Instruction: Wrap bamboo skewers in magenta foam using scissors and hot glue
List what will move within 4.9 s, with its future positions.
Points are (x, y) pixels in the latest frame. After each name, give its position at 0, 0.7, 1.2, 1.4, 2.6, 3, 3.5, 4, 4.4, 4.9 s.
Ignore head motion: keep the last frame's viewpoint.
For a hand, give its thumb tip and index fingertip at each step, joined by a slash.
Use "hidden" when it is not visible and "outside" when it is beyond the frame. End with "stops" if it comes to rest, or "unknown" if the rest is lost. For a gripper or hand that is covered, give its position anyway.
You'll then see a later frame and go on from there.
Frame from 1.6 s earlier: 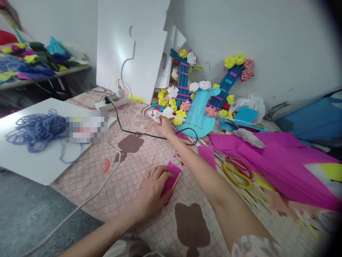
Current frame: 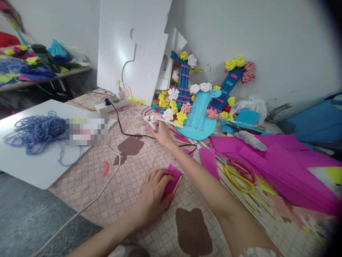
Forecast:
magenta foam strip: (172, 183) (172, 183) (172, 183) (172, 183) (169, 184) (168, 180) (168, 177) stops
short bamboo skewer: (176, 187) (176, 187) (176, 187) (176, 187) (173, 190) (171, 189) (169, 185) stops
left hand: (171, 192)/(177, 183) (171, 191)/(176, 182) (171, 191)/(176, 181) (171, 191)/(175, 180) (162, 185)/(162, 183) (157, 183)/(158, 185) (156, 173)/(158, 172) (155, 183)/(156, 187) (156, 188)/(157, 190) (157, 193)/(157, 187)
right hand: (151, 129)/(153, 123) (158, 133)/(160, 117) (184, 179)/(179, 180) (185, 179)/(180, 179) (181, 169)/(182, 171) (180, 168)/(181, 170) (186, 170)/(184, 169) (185, 176)/(183, 177) (184, 178)/(183, 178) (180, 181)/(179, 179)

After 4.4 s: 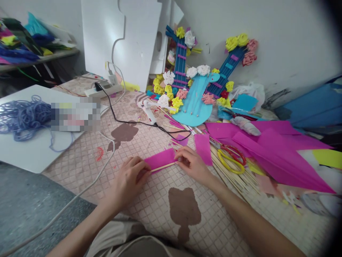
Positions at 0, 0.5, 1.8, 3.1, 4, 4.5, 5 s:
right hand: (177, 161)/(176, 161) (173, 164)/(172, 162) (169, 164)/(169, 165) stops

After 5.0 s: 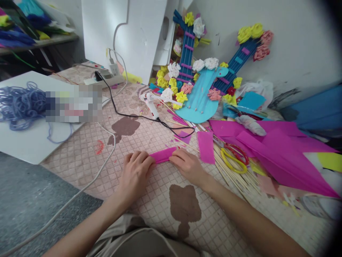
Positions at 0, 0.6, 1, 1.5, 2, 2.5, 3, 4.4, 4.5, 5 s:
left hand: (155, 163)/(154, 165) (156, 162)/(157, 164) (155, 161)/(156, 163) (157, 162)/(157, 164) (156, 162)/(157, 165) (155, 163)/(158, 163) (157, 168)/(161, 162) (159, 173)/(161, 158) (160, 173)/(160, 157) (161, 172)/(159, 154)
right hand: (173, 161)/(169, 162) (177, 157)/(171, 156) (174, 159)/(170, 161) (174, 159)/(170, 161) (174, 166)/(167, 161) (173, 166)/(165, 160) (173, 166)/(165, 159) (165, 168)/(164, 152) (165, 168)/(164, 151) (164, 165)/(163, 149)

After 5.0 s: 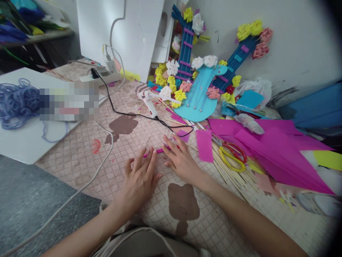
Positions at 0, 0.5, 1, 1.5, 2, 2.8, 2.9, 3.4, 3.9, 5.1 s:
magenta foam strip: (159, 151) (160, 150) (161, 149) (162, 154) (189, 161) (185, 157) (185, 157) (181, 163) (187, 147) (149, 149)
left hand: (159, 171)/(157, 153) (158, 154)/(159, 155) (161, 149)/(160, 154) (164, 152)/(159, 158) (195, 158)/(186, 162) (191, 154)/(181, 160) (192, 154)/(181, 160) (191, 156)/(184, 164) (192, 154)/(186, 153) (152, 148)/(148, 151)
right hand: (162, 164)/(161, 147) (163, 160)/(160, 146) (162, 160)/(160, 144) (190, 154)/(191, 158) (197, 160)/(193, 144) (233, 144)/(234, 143) (223, 147)/(225, 138) (199, 161)/(194, 160) (188, 161)/(190, 165) (163, 122)/(162, 115)

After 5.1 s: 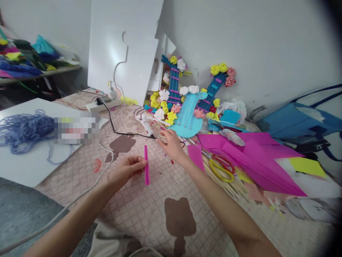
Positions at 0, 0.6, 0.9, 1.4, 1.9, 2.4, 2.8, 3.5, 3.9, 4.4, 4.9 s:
white hot glue gun: (146, 126) (164, 110) (202, 137) (191, 180) (188, 178) (190, 179) (190, 179) (190, 183) (190, 181) (190, 180) (190, 184)
magenta foam strip: (146, 165) (142, 169) (153, 171) (159, 180) (158, 184) (158, 186) (157, 188) (157, 189) stops
left hand: (149, 164)/(146, 167) (144, 166)/(140, 170) (154, 169)/(151, 173) (162, 178)/(157, 181) (161, 183)/(157, 184) (162, 185)/(156, 187) (162, 187)/(155, 189) (161, 188)/(155, 190) stops
right hand: (158, 140)/(157, 135) (160, 122)/(160, 124) (194, 152)/(194, 157) (189, 195)/(184, 189) (187, 192)/(186, 193) (189, 194)/(189, 199) (189, 193)/(189, 197) (189, 196)/(188, 199) (189, 195)/(190, 202) (190, 194)/(188, 197) (190, 199)/(190, 203)

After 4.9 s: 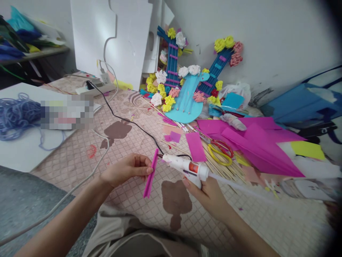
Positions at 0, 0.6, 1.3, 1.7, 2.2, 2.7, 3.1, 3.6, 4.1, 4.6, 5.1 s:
white hot glue gun: (186, 167) (183, 171) (184, 168) (182, 172) (181, 179) (179, 180) (177, 183) (175, 186) (171, 179) (167, 176) (167, 177)
magenta foam strip: (151, 173) (150, 171) (149, 172) (149, 170) (149, 169) (149, 167) (149, 167) (149, 164) (148, 160) stops
left hand: (155, 172)/(151, 173) (154, 170)/(150, 172) (152, 170)/(148, 172) (153, 169)/(148, 171) (152, 169)/(148, 170) (152, 167)/(147, 169) (152, 167)/(147, 168) (151, 164)/(147, 164) (151, 159)/(148, 162) stops
right hand: (185, 180)/(186, 185) (184, 185)/(185, 189) (184, 183)/(184, 184) (182, 186)/(182, 187) (182, 191)/(184, 192) (180, 193)/(184, 195) (180, 195)/(186, 198) (179, 197)/(185, 199) (174, 190)/(177, 191) (171, 187)/(168, 181) (171, 188)/(169, 185)

